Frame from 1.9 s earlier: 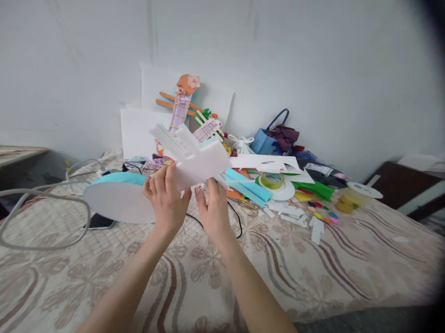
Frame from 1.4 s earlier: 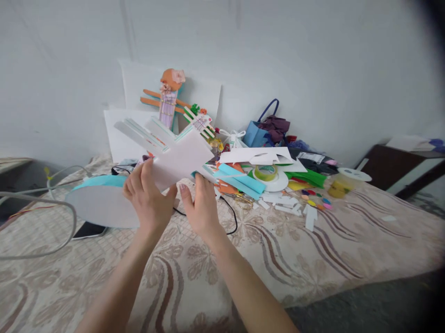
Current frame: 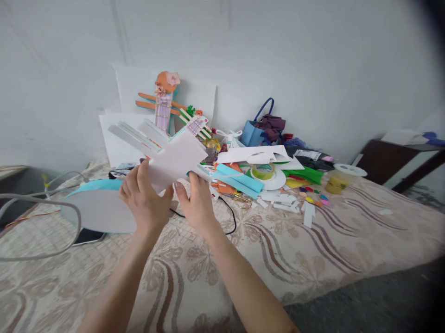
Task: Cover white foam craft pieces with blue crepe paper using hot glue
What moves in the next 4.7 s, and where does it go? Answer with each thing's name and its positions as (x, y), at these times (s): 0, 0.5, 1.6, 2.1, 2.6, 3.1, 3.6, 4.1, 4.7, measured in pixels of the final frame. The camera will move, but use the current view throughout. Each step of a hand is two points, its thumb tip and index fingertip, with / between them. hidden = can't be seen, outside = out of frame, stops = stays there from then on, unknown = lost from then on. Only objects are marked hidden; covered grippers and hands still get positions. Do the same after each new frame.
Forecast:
white foam guitar-shaped craft with blue crepe paper: (160, 170) (161, 172) (164, 174) (167, 177) (163, 174) (167, 176) (165, 175) (167, 177) (163, 175)
left hand: (169, 185)/(147, 161) (169, 186)/(149, 162) (170, 188)/(153, 164) (173, 189)/(157, 166) (168, 188)/(152, 164) (172, 189)/(160, 166) (170, 189)/(154, 165) (172, 190)/(157, 167) (170, 189)/(152, 166)
right hand: (177, 183)/(182, 174) (177, 186)/(185, 174) (181, 189)/(189, 174) (182, 189)/(187, 181) (193, 195)/(199, 177) (187, 192)/(192, 176) (197, 205)/(205, 185) (188, 205)/(194, 181) (199, 212)/(207, 190)

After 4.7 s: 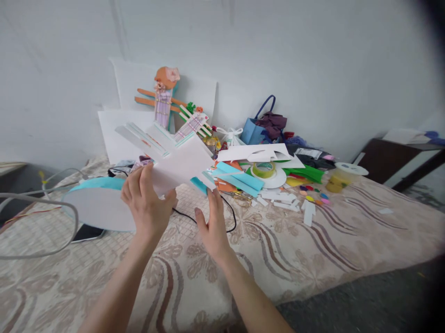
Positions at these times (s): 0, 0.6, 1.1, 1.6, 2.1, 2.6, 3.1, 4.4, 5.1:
white foam guitar-shaped craft with blue crepe paper: (163, 173) (167, 175) (171, 176) (170, 176) (171, 177) (173, 176) (174, 174) (168, 168) (174, 172)
left hand: (170, 187)/(152, 164) (173, 188)/(158, 164) (175, 189)/(161, 165) (175, 188)/(162, 164) (175, 189)/(164, 164) (178, 189)/(166, 164) (180, 186)/(166, 162) (174, 183)/(158, 157) (179, 187)/(168, 162)
right hand: (199, 211)/(208, 188) (199, 205)/(204, 184) (196, 201)/(200, 179) (194, 198)/(199, 177) (195, 196)/(194, 180) (193, 197)/(195, 181) (189, 199)/(193, 182) (197, 201)/(205, 182) (195, 199)/(195, 181)

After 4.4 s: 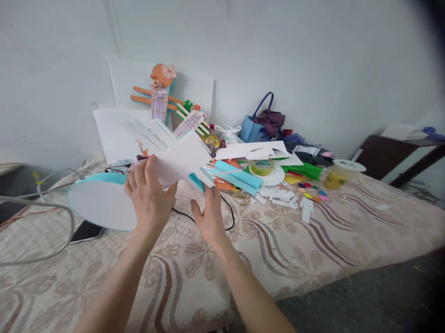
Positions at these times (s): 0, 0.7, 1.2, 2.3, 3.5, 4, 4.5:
white foam guitar-shaped craft with blue crepe paper: (165, 167) (171, 171) (168, 167) (165, 170) (151, 172) (155, 174) (155, 173)
left hand: (171, 182)/(154, 156) (176, 186)/(164, 160) (173, 183)/(159, 156) (171, 186)/(154, 158) (164, 186)/(141, 156) (166, 191)/(148, 161) (165, 188)/(147, 159)
right hand: (195, 200)/(202, 180) (192, 198)/(193, 180) (193, 200)/(197, 178) (194, 206)/(199, 180) (192, 218)/(196, 193) (182, 211)/(186, 185) (183, 212)/(191, 184)

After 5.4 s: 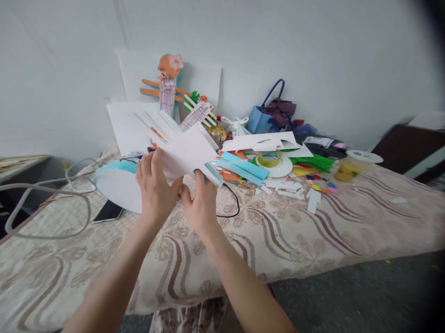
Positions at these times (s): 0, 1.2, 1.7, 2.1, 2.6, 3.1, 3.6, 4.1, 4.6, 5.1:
white foam guitar-shaped craft with blue crepe paper: (170, 161) (176, 164) (177, 164) (179, 165) (181, 166) (184, 166) (184, 165) (178, 154) (180, 154) (177, 160)
left hand: (177, 178)/(162, 149) (179, 177)/(171, 152) (180, 178)/(172, 152) (181, 179)/(174, 153) (183, 180)/(178, 153) (185, 180)/(181, 154) (185, 178)/(182, 153) (181, 171)/(172, 139) (181, 166)/(177, 138) (180, 162)/(180, 136)
right hand: (188, 185)/(191, 170) (190, 189)/(194, 175) (191, 187)/(192, 176) (193, 187)/(192, 179) (195, 187)/(195, 180) (196, 188)/(196, 182) (196, 187)/(198, 179) (202, 190)/(207, 176) (196, 188)/(199, 173) (202, 185)/(206, 166)

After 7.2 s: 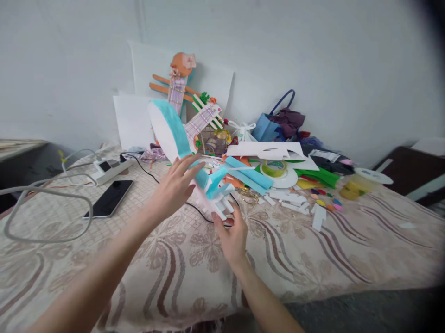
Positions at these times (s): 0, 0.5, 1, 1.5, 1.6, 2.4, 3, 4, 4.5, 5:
white foam guitar-shaped craft with blue crepe paper: (197, 174) (188, 179) (184, 178) (185, 181) stops
left hand: (191, 183)/(206, 167) (203, 201)/(190, 175) (198, 194)/(195, 179) (176, 192)/(194, 179) (182, 194)/(193, 179) (183, 188)/(191, 190) (183, 189)/(193, 188) (184, 187)/(193, 190) (183, 187)/(191, 190) (179, 188)/(190, 184)
right hand: (216, 214)/(223, 203) (212, 213)/(214, 205) (210, 209)/(208, 195) (218, 192)/(212, 184) (213, 186)/(209, 179) (201, 177)/(197, 183) (193, 168)/(197, 171) (192, 162)/(199, 165) (197, 183)/(200, 188) (198, 187)/(194, 196)

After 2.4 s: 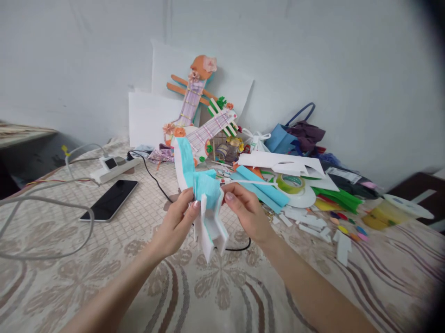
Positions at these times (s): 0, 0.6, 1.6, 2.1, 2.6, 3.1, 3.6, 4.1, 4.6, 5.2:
left hand: (199, 202)/(206, 204) (199, 202)/(208, 201) (200, 201)/(208, 204) (200, 201)/(207, 204) (194, 201)/(206, 197) (193, 215)/(198, 214) (195, 207)/(199, 210) (196, 205)/(197, 212) (197, 203)/(197, 210) (198, 196)/(187, 190)
right hand: (225, 194)/(218, 199) (216, 181)/(221, 186) (216, 174)/(222, 178) (217, 199)/(218, 204) (218, 204)/(210, 212) (216, 206)/(210, 213) (217, 204)/(212, 207) (221, 197)/(217, 204) (213, 185)/(218, 190) (211, 178)/(219, 184)

